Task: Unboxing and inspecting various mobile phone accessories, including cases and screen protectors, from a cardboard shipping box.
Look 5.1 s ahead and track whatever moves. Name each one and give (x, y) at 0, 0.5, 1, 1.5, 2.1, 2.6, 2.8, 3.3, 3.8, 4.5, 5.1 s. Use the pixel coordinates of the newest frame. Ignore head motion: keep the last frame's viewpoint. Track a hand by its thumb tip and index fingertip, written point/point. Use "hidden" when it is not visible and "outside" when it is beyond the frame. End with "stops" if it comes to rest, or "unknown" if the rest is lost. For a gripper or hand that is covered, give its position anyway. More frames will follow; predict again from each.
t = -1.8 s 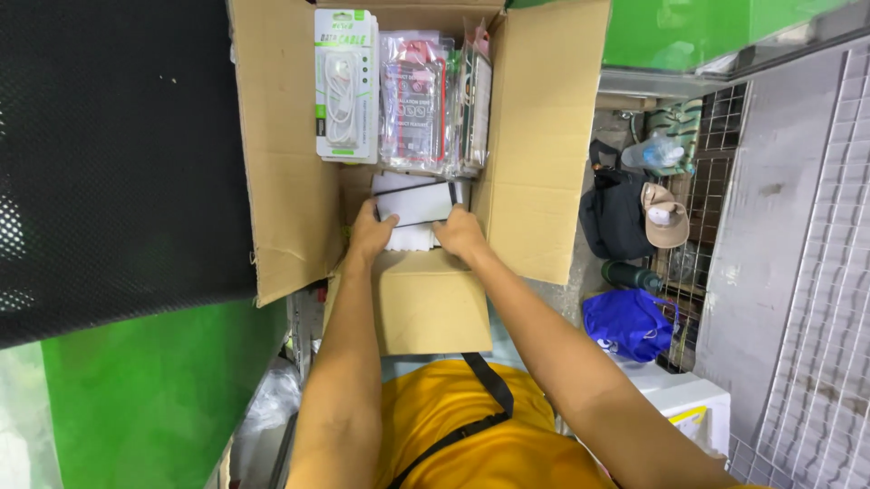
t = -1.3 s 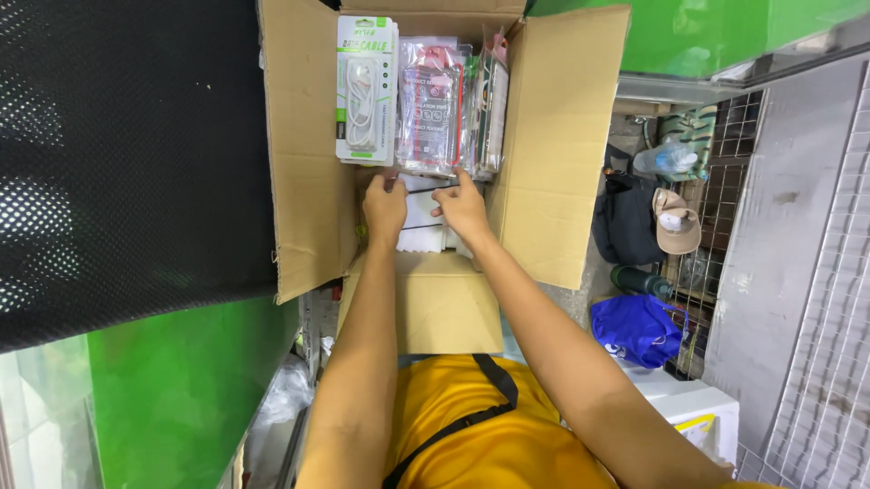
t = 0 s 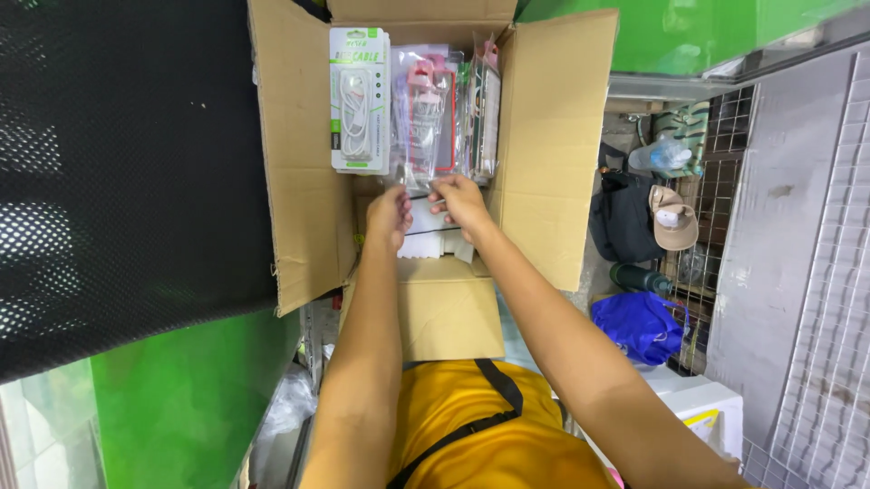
black phone case with white insert: (427, 215) (427, 215) (427, 215) (427, 215) (427, 215) (427, 215) (427, 215) (427, 215) (427, 211) (431, 226) (483, 256)
clear plastic packaging sleeve with pink header: (423, 129) (431, 171) (445, 192) (435, 210) (474, 205) (463, 229) (442, 225) (373, 242) (398, 216) (403, 228) (383, 258)
left hand: (402, 185)/(405, 193) (402, 225)/(390, 222) (427, 265)/(417, 262) (427, 272)/(423, 271) (422, 283)/(431, 281) (403, 274)/(410, 273) (378, 272)/(382, 270) (332, 282)/(337, 281) (369, 268)/(373, 266) (370, 273)/(372, 274) (346, 282)/(344, 280)
right hand: (436, 182)/(436, 183) (439, 216)/(440, 217) (437, 255)/(433, 247) (440, 280)/(437, 273) (471, 263)/(468, 259) (470, 255)/(462, 255) (446, 277)/(448, 274) (458, 247)/(456, 248) (446, 221)/(442, 221) (449, 231)/(452, 236) (510, 257)/(507, 266)

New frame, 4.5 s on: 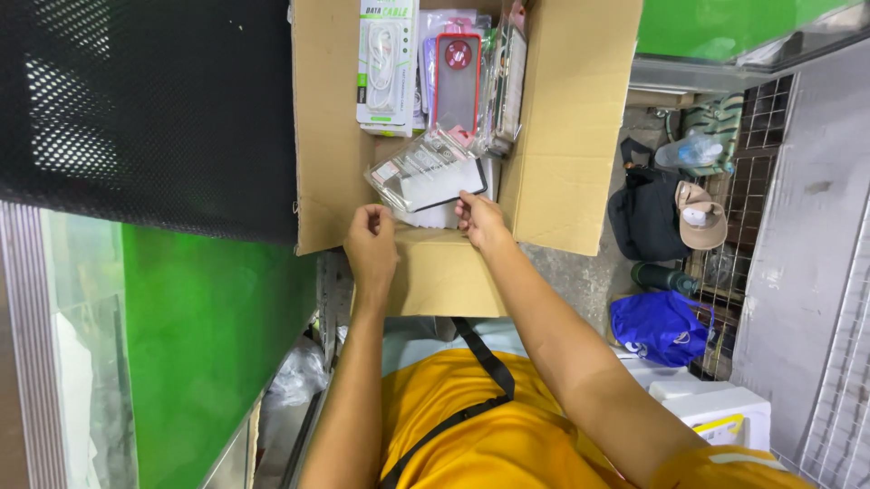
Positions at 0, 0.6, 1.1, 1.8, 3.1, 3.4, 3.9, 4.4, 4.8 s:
black phone case with white insert: (444, 185) (495, 198) (471, 179) (453, 187) (443, 181) (446, 188) (391, 198) (392, 213) (409, 218)
clear plastic packaging sleeve with pink header: (419, 166) (399, 178) (409, 166) (392, 164) hidden hidden (462, 181) (454, 170) (452, 165)
left hand: (385, 210)/(387, 213) (364, 198)/(362, 199) (398, 206)/(391, 199) (391, 194)/(394, 187) (377, 192)/(389, 192) (406, 206)/(400, 199) (354, 206)/(338, 198) (348, 206)/(335, 195) (369, 203)/(361, 181)
right hand: (461, 192)/(464, 198) (519, 200)/(516, 210) (503, 170)/(502, 183) (492, 185)/(493, 195) (477, 188)/(478, 194) (483, 190)/(483, 195) (486, 183)/(497, 178) (482, 180)/(494, 173) (466, 190)/(483, 174)

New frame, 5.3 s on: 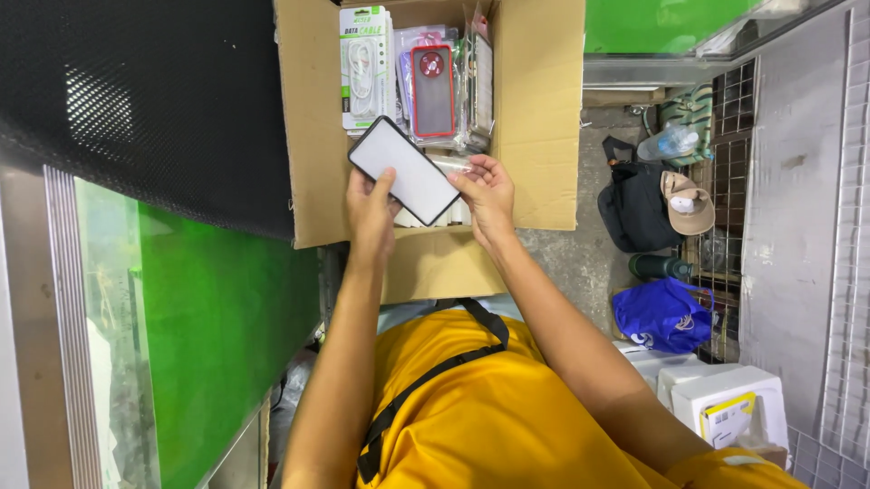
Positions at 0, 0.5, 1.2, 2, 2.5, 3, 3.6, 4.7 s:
black phone case with white insert: (404, 171) (426, 201) (425, 200) (421, 210) (415, 210) (418, 209) (431, 209) (421, 202)
clear plastic packaging sleeve with pink header: (454, 164) (463, 170) (461, 156) (422, 146) (430, 147) (433, 141) (440, 145) (434, 139)
left hand: (389, 170)/(380, 157) (412, 185)/(418, 179) (415, 181)/(418, 177) (416, 188)/(413, 179) (415, 190)/(413, 178) (422, 188)/(425, 171) (429, 187)/(424, 158) (416, 177)/(419, 162)
right hand: (453, 177)/(472, 158) (457, 185)/(480, 157) (454, 177)/(455, 166) (452, 169)/(455, 166) (452, 169)/(458, 166) (458, 166)/(462, 162) (460, 165)/(468, 161) (448, 169)/(455, 163)

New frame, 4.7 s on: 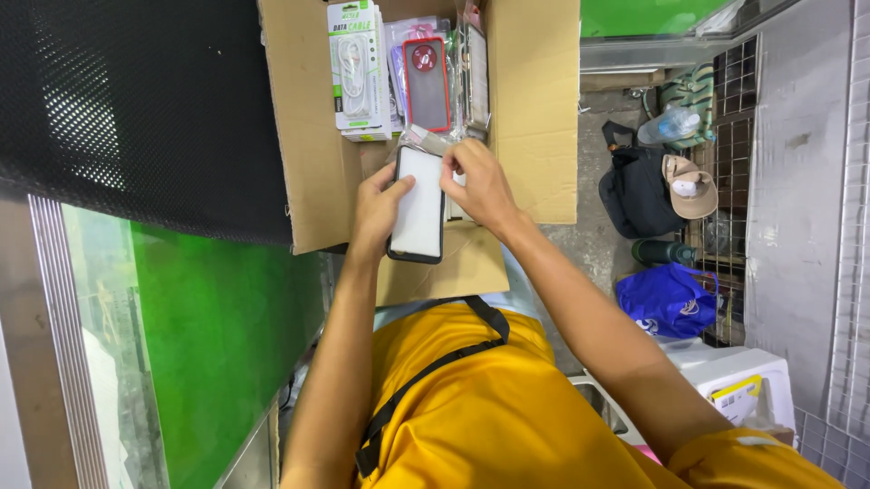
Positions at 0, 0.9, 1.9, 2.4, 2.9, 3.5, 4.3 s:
black phone case with white insert: (417, 204) (442, 191) (450, 191) (443, 190) (450, 184) (442, 179) (427, 173)
clear plastic packaging sleeve with pink header: (427, 140) (437, 134) (421, 127) (419, 139) (410, 154) (418, 152) (423, 170)
left hand: (411, 179)/(413, 162) (402, 173)/(426, 170) (419, 179)/(423, 180) (407, 157)/(417, 167) (419, 163)/(429, 180) (427, 154)/(435, 177) (389, 164)/(394, 183)
right hand: (443, 170)/(450, 164) (461, 178)/(458, 195) (467, 176)/(461, 193) (443, 239)/(447, 195) (457, 191)/(462, 168) (448, 181)/(451, 161) (455, 197)/(454, 177)

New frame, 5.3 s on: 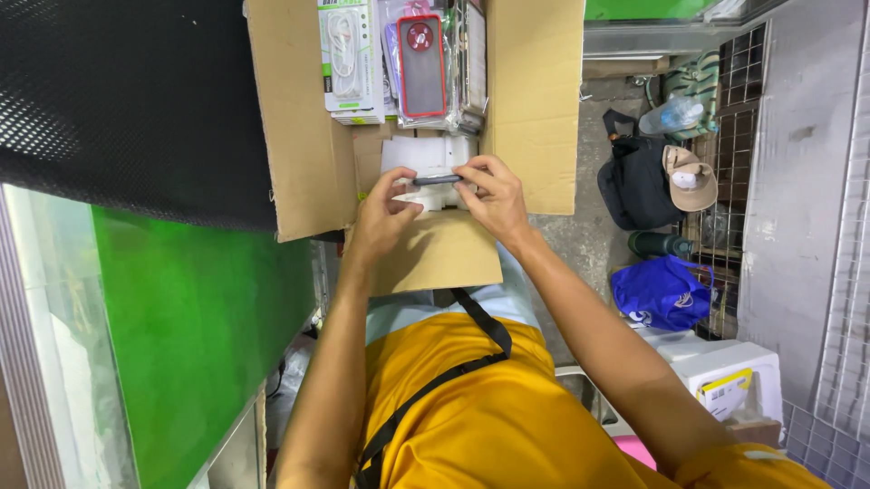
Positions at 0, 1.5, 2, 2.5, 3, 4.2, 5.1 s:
black phone case with white insert: (435, 181) (426, 128) (437, 114) (447, 94) (460, 44) stops
clear plastic packaging sleeve with pink header: (435, 178) (426, 117) (437, 103) (446, 81) (460, 29) (462, 36) (462, 36)
red-edged translucent phone case: (421, 67) (421, 67) (421, 67) (421, 67) (421, 67) (421, 67) (381, 1)
left hand: (418, 210)/(410, 175) (393, 175)/(392, 179) (429, 167)/(416, 148) (439, 141)/(435, 130) (456, 88)/(438, 73) (406, 125)/(407, 120) (404, 109)/(401, 120)
right hand: (459, 185)/(456, 168) (449, 175)/(452, 172) (445, 180)/(455, 164) (478, 141)/(482, 135) (489, 126)/(493, 101) (432, 144)/(439, 126) (423, 121)/(433, 112)

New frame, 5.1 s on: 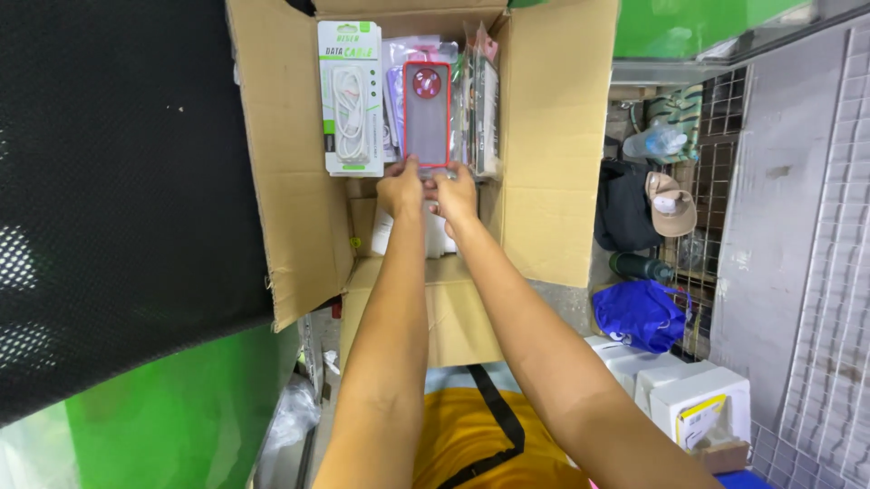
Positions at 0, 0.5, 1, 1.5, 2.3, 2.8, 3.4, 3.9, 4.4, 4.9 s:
red-edged translucent phone case: (427, 115) (417, 146) (447, 185) (450, 206) (458, 205) (462, 239) (505, 262) (533, 272) (529, 287) (504, 268)
white insert card: hidden hidden hidden (393, 207) (417, 201) (410, 210) (431, 222) (463, 223) (472, 209) (464, 199)
left hand: (413, 157)/(408, 167) (416, 187)/(404, 188) (422, 224)/(418, 221) (396, 228)/(375, 214) (416, 211)/(407, 204) (402, 233)/(391, 224) (424, 267)/(405, 223) (450, 268)/(436, 231) (452, 266)/(439, 225) (443, 270)/(432, 241)
right hand: (435, 175)/(445, 162) (442, 179)/(447, 179) (455, 221)/(459, 205) (470, 242)/(478, 226) (469, 239)/(476, 226) (465, 254)/(470, 240) (488, 258)/(481, 234) (499, 262)/(484, 240) (498, 261)/(484, 237) (491, 262)/(483, 232)

